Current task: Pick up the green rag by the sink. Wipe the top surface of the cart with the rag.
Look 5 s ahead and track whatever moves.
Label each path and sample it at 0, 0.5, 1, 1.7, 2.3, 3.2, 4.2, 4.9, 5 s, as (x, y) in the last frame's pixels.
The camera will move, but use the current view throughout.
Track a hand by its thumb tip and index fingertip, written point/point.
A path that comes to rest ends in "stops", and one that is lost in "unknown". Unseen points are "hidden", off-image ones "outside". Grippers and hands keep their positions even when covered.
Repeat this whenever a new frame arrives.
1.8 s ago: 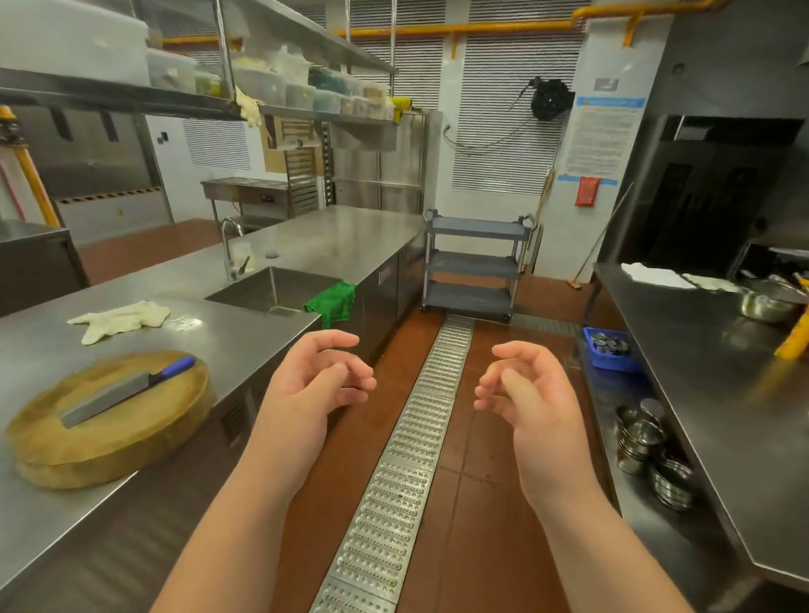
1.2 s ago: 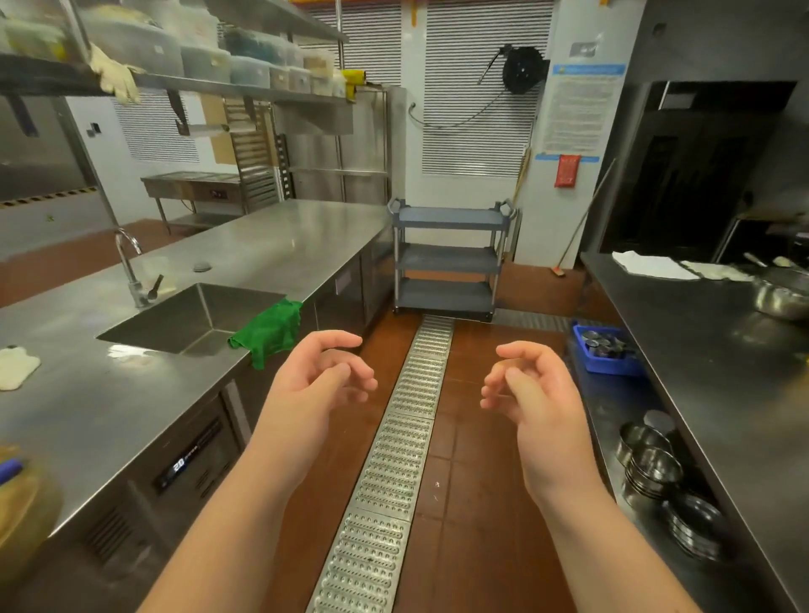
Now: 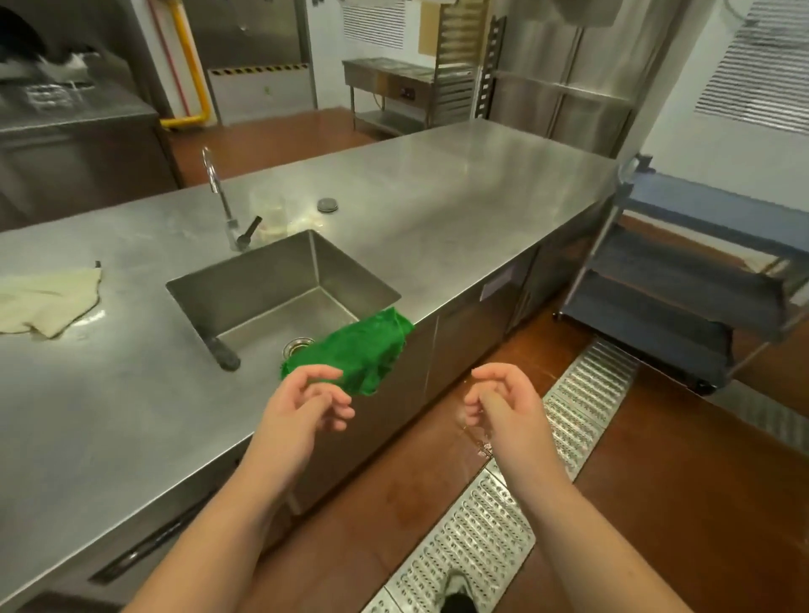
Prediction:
green rag: (355, 350) (355, 350) (355, 350) (347, 348) (474, 254) (730, 226) (775, 192) (747, 194) (725, 209)
left hand: (326, 399)/(338, 380) (324, 353)/(331, 339) (315, 345)/(319, 331) (314, 337)/(312, 340) (474, 241)/(473, 231) (653, 202)/(662, 197) (696, 162)/(703, 157) (674, 171)/(679, 168) (673, 177)/(678, 174)
right hand: (479, 395)/(469, 379) (426, 329)/(417, 322) (381, 323)/(373, 316) (380, 314)/(378, 311) (489, 243)/(476, 242) (751, 210)/(735, 218) (790, 170)/(785, 189) (743, 191)/(751, 184) (714, 207)/(717, 199)

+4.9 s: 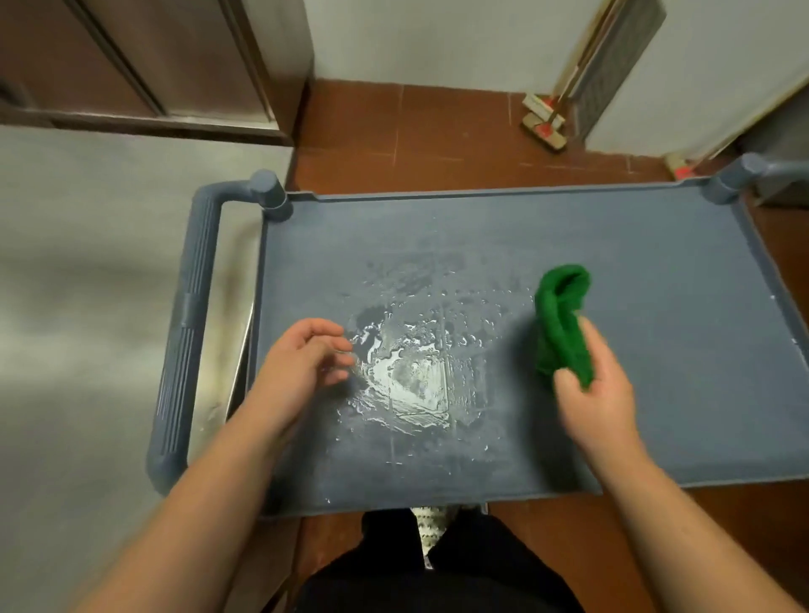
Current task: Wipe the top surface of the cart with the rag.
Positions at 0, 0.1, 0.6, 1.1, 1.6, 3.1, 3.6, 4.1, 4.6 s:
green rag: (562, 322) (519, 337) (508, 342) (360, 352) (468, 311) (478, 249) (746, 263) (650, 235) (347, 217)
left hand: (334, 350)/(343, 334) (346, 352)/(355, 338) (354, 348)/(361, 334) (255, 396)/(262, 377) (340, 357)/(353, 331) (412, 300)/(424, 278) (607, 273)/(634, 253) (493, 277)/(511, 255) (287, 276)/(291, 254)
right hand: (562, 379)/(568, 317) (498, 393)/(492, 333) (447, 375)/(475, 327) (317, 416)/(314, 361) (463, 350)/(452, 309) (463, 285)/(458, 244) (721, 288)/(735, 254) (605, 251)/(617, 223) (316, 256)/(314, 220)

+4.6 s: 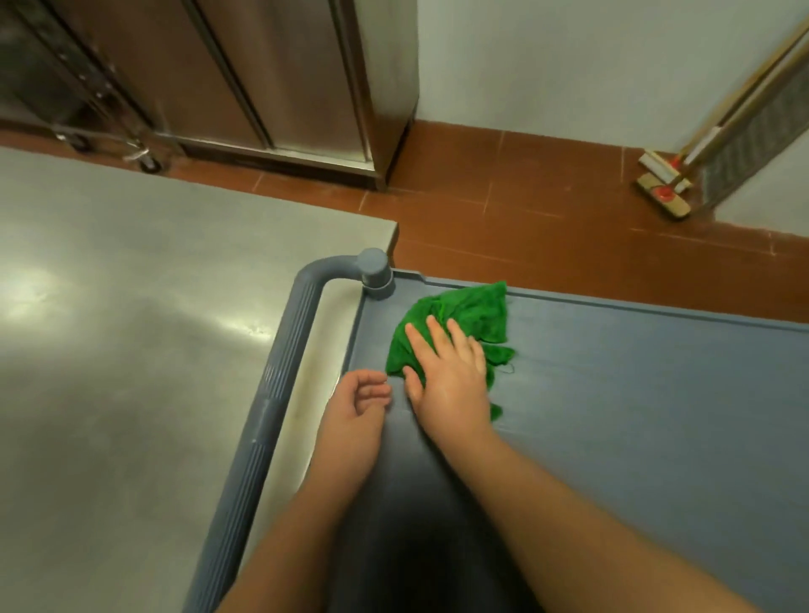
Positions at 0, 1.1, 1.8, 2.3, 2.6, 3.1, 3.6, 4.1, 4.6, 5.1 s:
green rag: (455, 334) outside (585, 341) (536, 356) (758, 405) outside (773, 478) (405, 438) (589, 490) outside
left hand: (376, 405)/(385, 382) outside (449, 431)/(467, 411) (436, 479)/(415, 415) (626, 493)/(617, 429) outside (631, 553)/(623, 500) (356, 557)/(362, 520) outside/(549, 556) outside
right hand: (410, 372)/(413, 328) outside (529, 370)/(543, 328) (521, 401)/(518, 352) (731, 450)/(742, 398) outside (714, 507)/(729, 457) (368, 485)/(367, 436) (578, 541)/(572, 485) outside

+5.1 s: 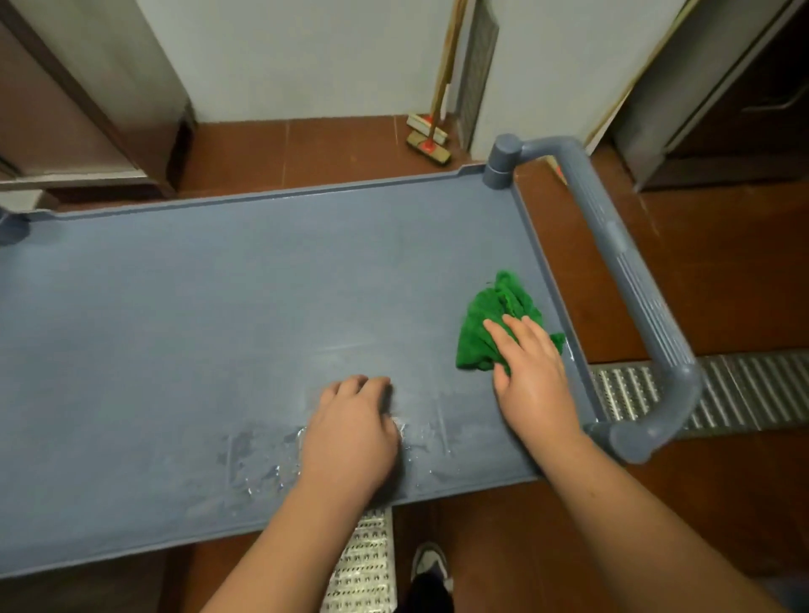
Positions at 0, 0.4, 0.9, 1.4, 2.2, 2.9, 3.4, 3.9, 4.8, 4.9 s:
green rag: (503, 326) (524, 329) (178, 407) outside (395, 426) (370, 439) (10, 513) outside (437, 452) (429, 458)
left hand: (379, 411)/(387, 375) (340, 425)/(348, 393) (3, 527)/(32, 485) outside (263, 596)/(261, 560) (205, 553)/(195, 551) outside outside/(4, 599) (292, 575)/(311, 562) (348, 557)/(375, 559)
right hand: (504, 369)/(493, 323) (513, 374)/(514, 329) (150, 459)/(145, 409) outside (409, 482)/(396, 442) (353, 491)/(353, 459) (12, 573)/outside outside (458, 488)/(424, 467) (429, 508)/(407, 478)

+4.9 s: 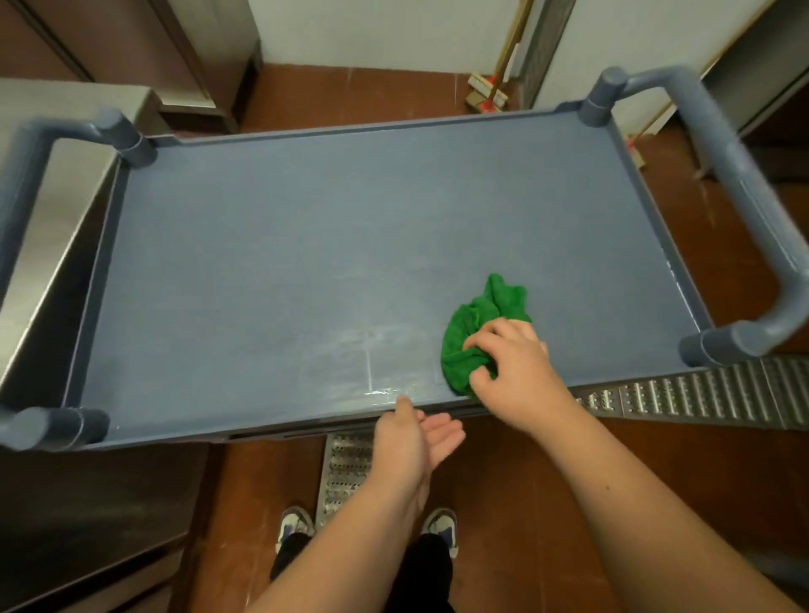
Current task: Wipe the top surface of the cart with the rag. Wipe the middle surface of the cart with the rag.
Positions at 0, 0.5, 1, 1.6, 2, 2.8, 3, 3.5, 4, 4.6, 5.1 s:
green rag: (484, 332) (345, 341) (461, 336) (489, 331) (263, 342) outside outside outside (162, 522) (268, 489) (288, 544)
left hand: (405, 400)/(425, 410) (331, 404)/(358, 407) (338, 398)/(372, 405) (339, 388)/(370, 402) (238, 407)/(257, 420) (51, 419)/(68, 402) (61, 420)/(77, 403) (45, 454)/(67, 436) (173, 554)/(183, 534) (250, 496)/(260, 483) (268, 541)/(276, 525)
right hand: (480, 369)/(461, 350) (349, 387)/(322, 376) (483, 371)/(451, 364) (488, 372)/(461, 357) (270, 377)/(239, 372) (5, 384)/outside outside outside (171, 585)/(152, 555) (271, 514)/(262, 491) (292, 572)/(282, 545)

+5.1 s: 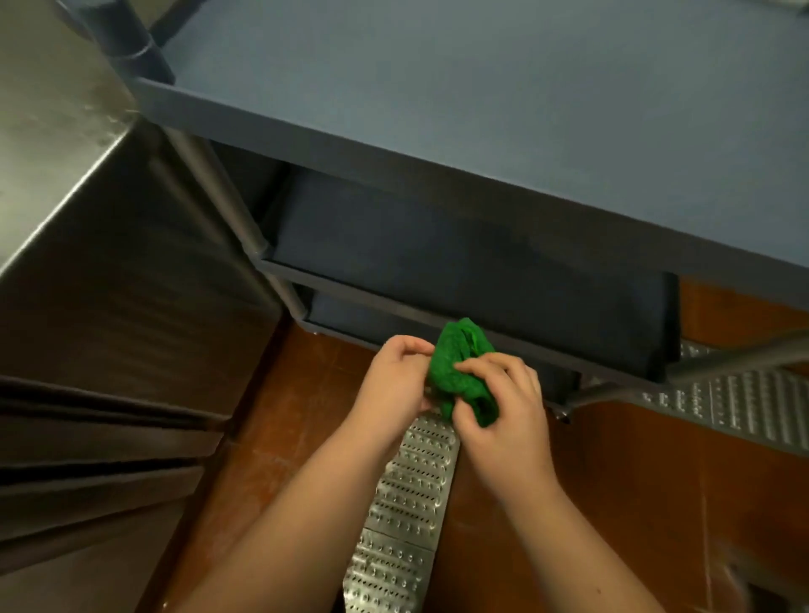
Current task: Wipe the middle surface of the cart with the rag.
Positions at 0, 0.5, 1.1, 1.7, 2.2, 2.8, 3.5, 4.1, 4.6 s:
green rag: (463, 369) (488, 386) (513, 390) (559, 343) (644, 337) (603, 335) (488, 308) (354, 271) (291, 254)
left hand: (429, 366)/(436, 354) (463, 373)/(483, 370) (472, 357)/(478, 358) (466, 327)/(465, 338) (528, 365)/(524, 375) (506, 343)/(509, 338) (438, 320)/(441, 309) (339, 288)/(348, 281) (328, 287)/(336, 277)
right hand: (462, 404)/(456, 368) (477, 407)/(481, 380) (505, 393)/(517, 381) (561, 330)/(579, 318) (641, 328)/(650, 312) (592, 340)/(607, 310) (477, 316)/(481, 291) (350, 280)/(351, 262) (290, 264)/(284, 243)

